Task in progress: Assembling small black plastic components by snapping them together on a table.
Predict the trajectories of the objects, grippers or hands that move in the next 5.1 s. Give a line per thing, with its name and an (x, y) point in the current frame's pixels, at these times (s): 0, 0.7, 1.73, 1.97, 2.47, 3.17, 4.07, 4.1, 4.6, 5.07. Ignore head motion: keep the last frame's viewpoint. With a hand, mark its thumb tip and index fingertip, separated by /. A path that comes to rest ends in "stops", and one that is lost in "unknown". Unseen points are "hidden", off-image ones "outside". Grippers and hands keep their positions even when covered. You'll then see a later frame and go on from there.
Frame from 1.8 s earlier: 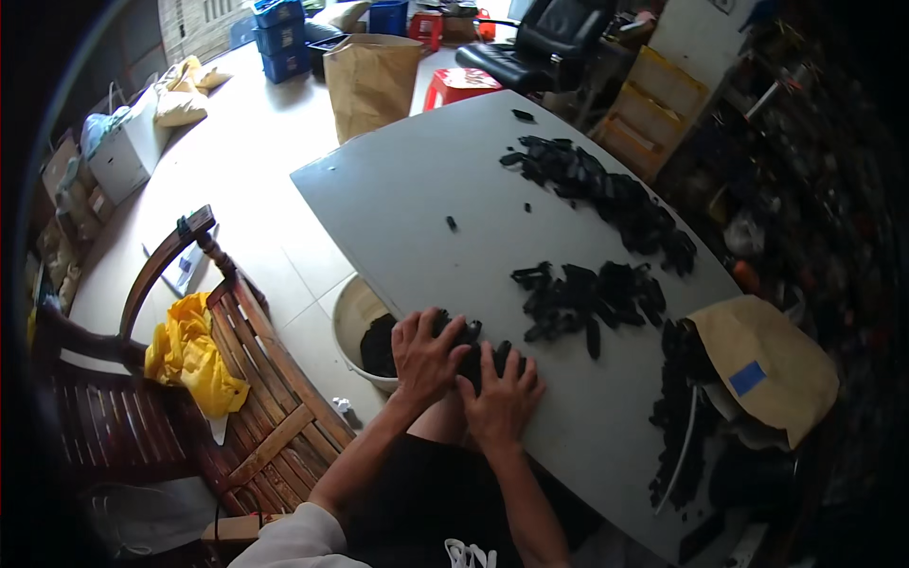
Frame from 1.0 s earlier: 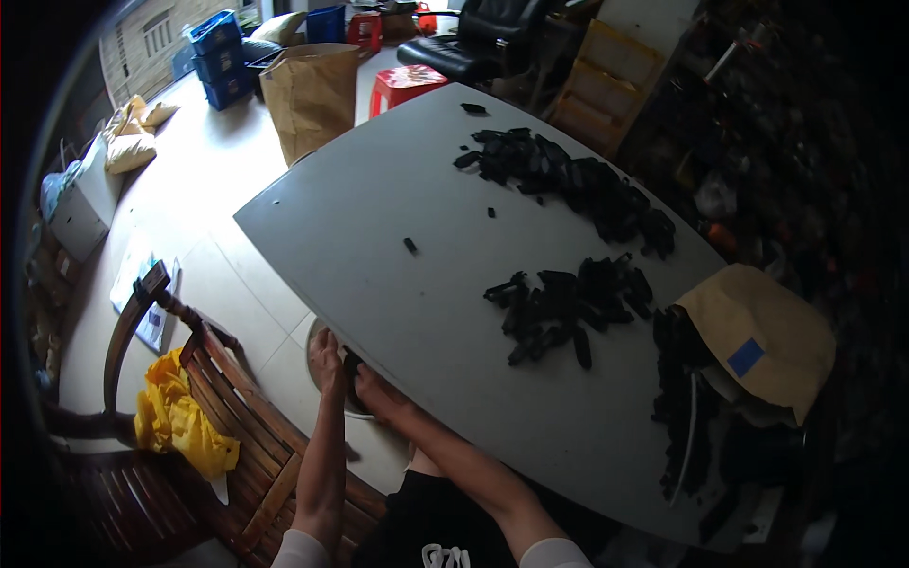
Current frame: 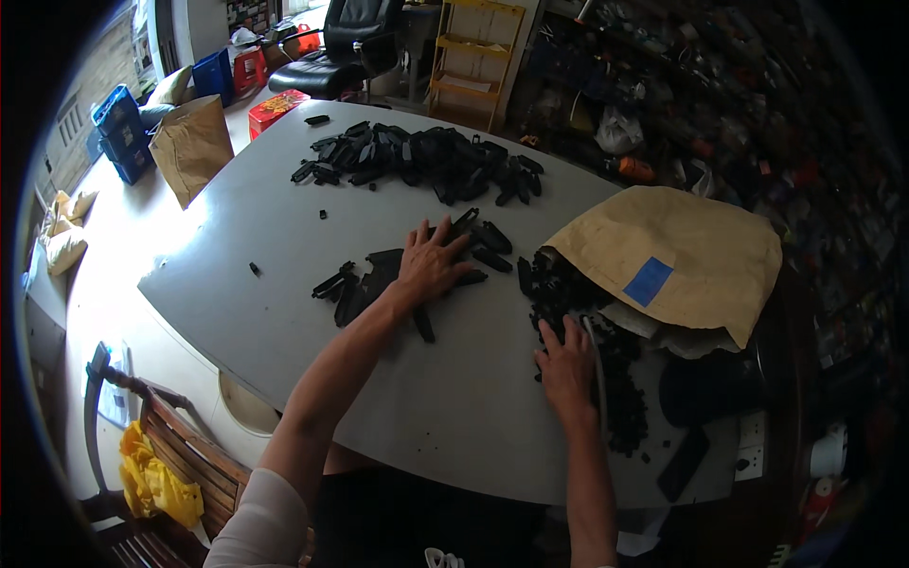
bunch of black plastic shells: (443, 270) (458, 355) (460, 347) stops
oblong black plastic shell: hidden hidden (491, 408) (492, 434) (488, 433) (490, 435) (493, 437) (493, 437) (481, 444) (482, 449)
small black plastic clip: hidden hidden (546, 417) (529, 432) (531, 438) (504, 433) hidden hidden hidden hidden
left hand: (465, 265)/(463, 234) (456, 367)/(467, 344) (478, 414)/(490, 406) (482, 434)/(501, 416) (469, 433)/(484, 414) (472, 440)/(482, 425) (473, 441)/(481, 428) (473, 441)/(481, 427) (466, 444)/(475, 430) (466, 449)/(474, 435)
right hand: (538, 352)/(546, 323) (561, 407)/(563, 392) (544, 423)/(547, 413) (534, 436)/(536, 425) (532, 446)/(537, 432) (503, 427)/(507, 426) (511, 435)/(514, 429) (511, 436)/(514, 429) (498, 444)/(505, 437) (538, 447)/(544, 447)

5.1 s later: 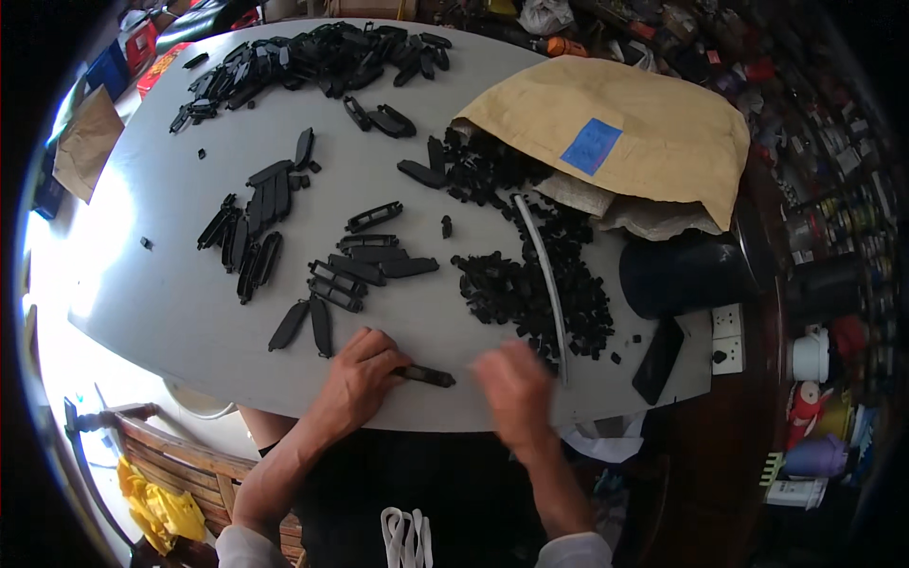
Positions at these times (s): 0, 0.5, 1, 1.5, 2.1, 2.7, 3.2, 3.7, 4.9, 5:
small black plastic clip: hidden hidden hidden hidden hidden hidden hidden (485, 295) (478, 323) (467, 325)
left hand: (402, 382)/(406, 365) (406, 379)/(410, 352) (409, 376)/(408, 356) (415, 373)/(410, 358) (413, 374)/(411, 359) (414, 385)/(412, 368) (401, 389)/(408, 360) (340, 288)/(343, 277) (409, 299)/(404, 281) (414, 311)/(414, 293)
right hand: (486, 365)/(493, 365) (540, 348)/(544, 344) (428, 361)/(427, 356) (425, 359)/(432, 357) (427, 359)/(428, 360) (431, 361)/(445, 360) (484, 324)/(496, 321) (489, 303)/(497, 291) (478, 329)/(480, 316) (475, 330)/(476, 319)

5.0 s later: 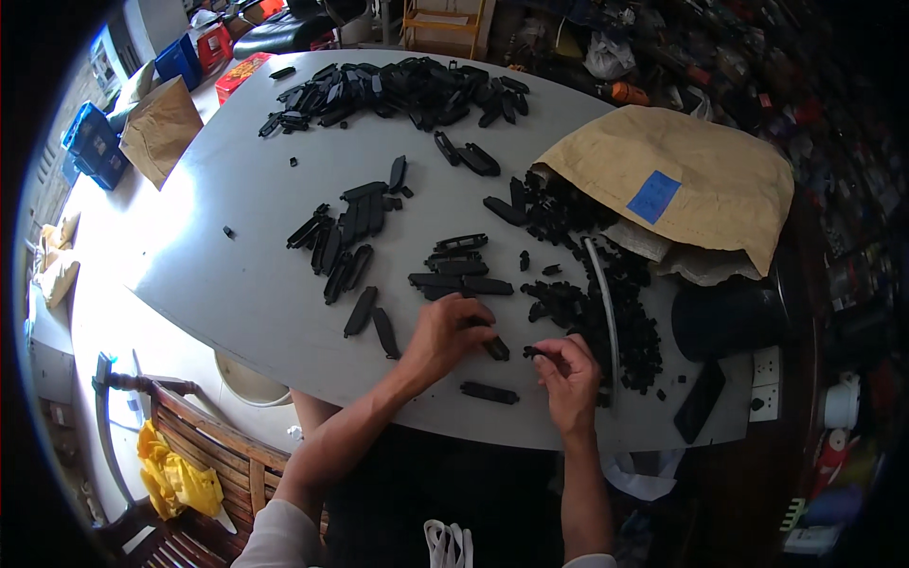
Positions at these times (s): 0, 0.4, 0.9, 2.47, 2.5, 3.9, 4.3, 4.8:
left hand: (486, 333)/(488, 317) (475, 351)/(478, 330) (477, 354)/(478, 336) (476, 359)/(479, 343) stops
right hand: (538, 355)/(540, 346) (519, 350)/(521, 343) (507, 351)/(508, 341) (511, 346)/(511, 343) (509, 347)/(507, 344) (499, 345)/(497, 343) stops

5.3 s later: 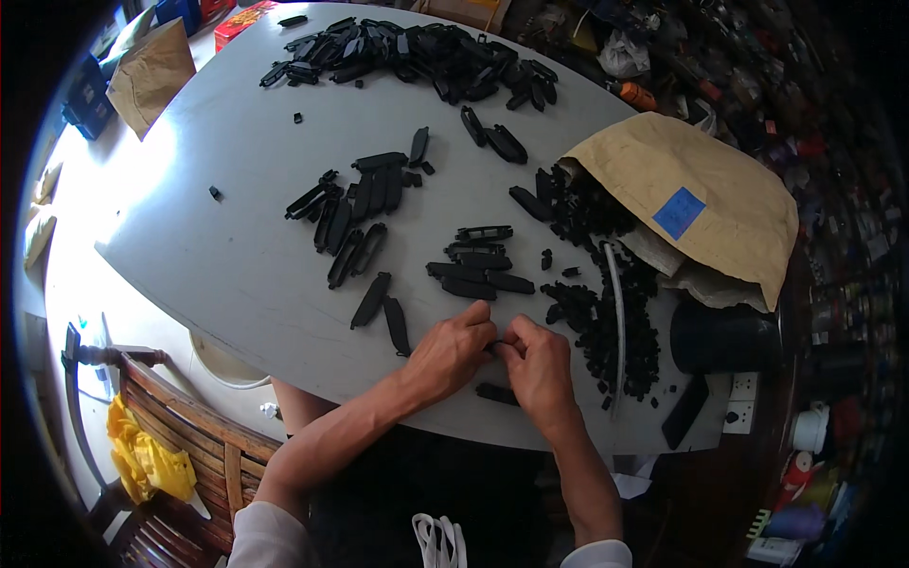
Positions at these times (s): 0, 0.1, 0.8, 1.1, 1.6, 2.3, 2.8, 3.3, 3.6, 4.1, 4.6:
oblong black plastic shell: (493, 346) (491, 347) (491, 344) (493, 342) (490, 344) (494, 347) (496, 368) stops
oblong black plastic shell: (510, 283) (510, 283) (510, 283) (510, 283) (510, 283) (510, 283) (510, 283) (521, 285) (535, 282) (510, 321) (509, 324)
small black plastic clip: hidden hidden hidden hidden hidden hidden hidden hidden (552, 309) (559, 329) (555, 340)
left hand: (489, 357)/(484, 343) (488, 357)/(484, 343) (482, 352)/(483, 337) (486, 353)/(485, 339) (487, 355)/(488, 340) (488, 357)/(491, 342) (474, 362)/(475, 347) (516, 290)/(515, 285) (518, 293)/(535, 266) (494, 323)/(506, 305) (487, 328)/(495, 309)
right hand: (502, 338)/(511, 340) (501, 340)/(516, 342) (504, 347)/(508, 341) (508, 345)/(510, 339) (503, 344)/(506, 340) (510, 345)/(519, 339) (513, 357)/(519, 355) (545, 317)/(551, 306) (556, 318)/(562, 303) (558, 333)/(558, 313) (551, 342)/(551, 327)

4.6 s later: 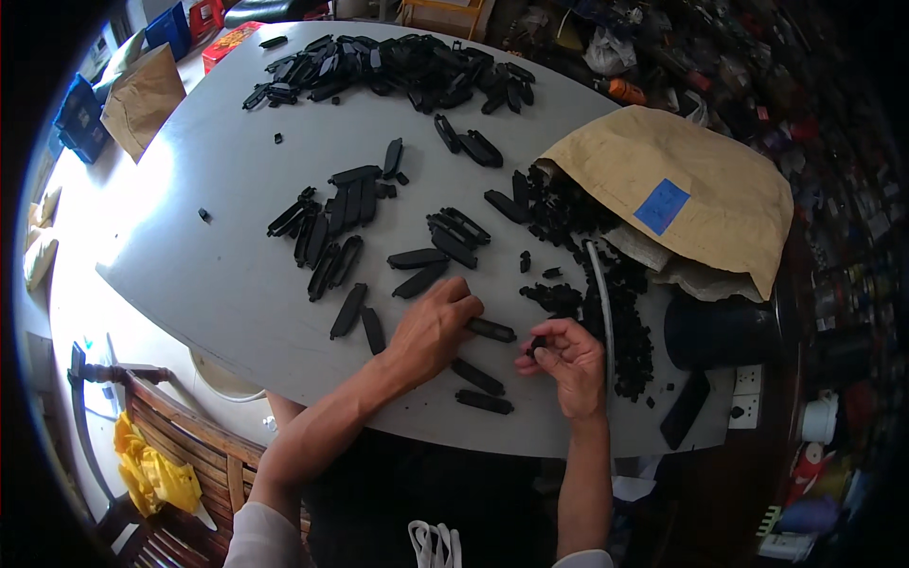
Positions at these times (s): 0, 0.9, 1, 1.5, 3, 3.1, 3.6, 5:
oblong black plastic shell: (489, 329) (497, 329) (497, 329) (498, 332) (491, 338) (493, 344) stops
left hand: (469, 334)/(476, 315) (473, 338)/(476, 322) (473, 338)/(477, 322) (472, 339)/(476, 323) (474, 342)/(481, 328) stops
right hand: (533, 346)/(533, 331) (496, 334)/(508, 325) (495, 334)/(507, 325) (503, 339)/(512, 331) (512, 344)/(511, 340) (511, 344)/(513, 341) (510, 346)/(505, 345) (597, 373)/(597, 372)

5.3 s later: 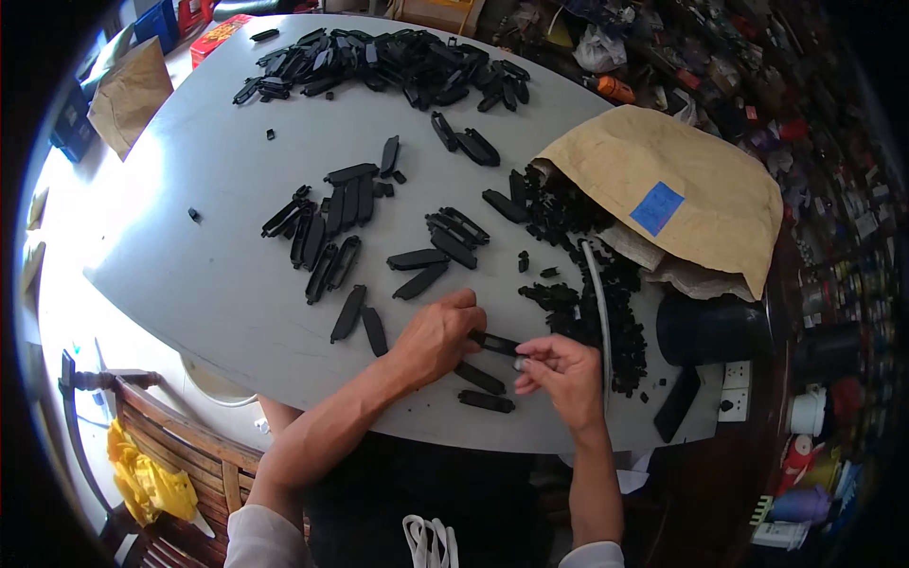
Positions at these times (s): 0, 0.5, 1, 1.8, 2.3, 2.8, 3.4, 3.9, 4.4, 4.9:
oblong black plastic shell: (496, 344) (479, 336) (481, 337) (486, 365) stops
oblong black plastic shell: (420, 280) (420, 280) (420, 280) (419, 264) (484, 312) (487, 311) (484, 316) (482, 323) (484, 325) (475, 333)
small black plastic clip: hidden hidden hidden hidden hidden (551, 319) (536, 329) (502, 324) hidden hidden
left hand: (470, 350)/(474, 332) (475, 346)/(478, 332) (477, 344)/(478, 332) (443, 304)/(440, 286) (466, 309)/(480, 301) (464, 322)/(470, 301) (481, 330)/(485, 307) (469, 334)/(468, 313) (471, 335)/(471, 319) (463, 344)/(468, 322)
right hand: (527, 359)/(523, 348) (494, 334)/(496, 334) (495, 334)/(503, 332) (487, 355)/(501, 354) (572, 311)/(581, 303) (552, 317)/(550, 299) (539, 325)/(539, 321) (498, 313)/(500, 318) (504, 323)/(510, 317) (489, 326)/(490, 325)

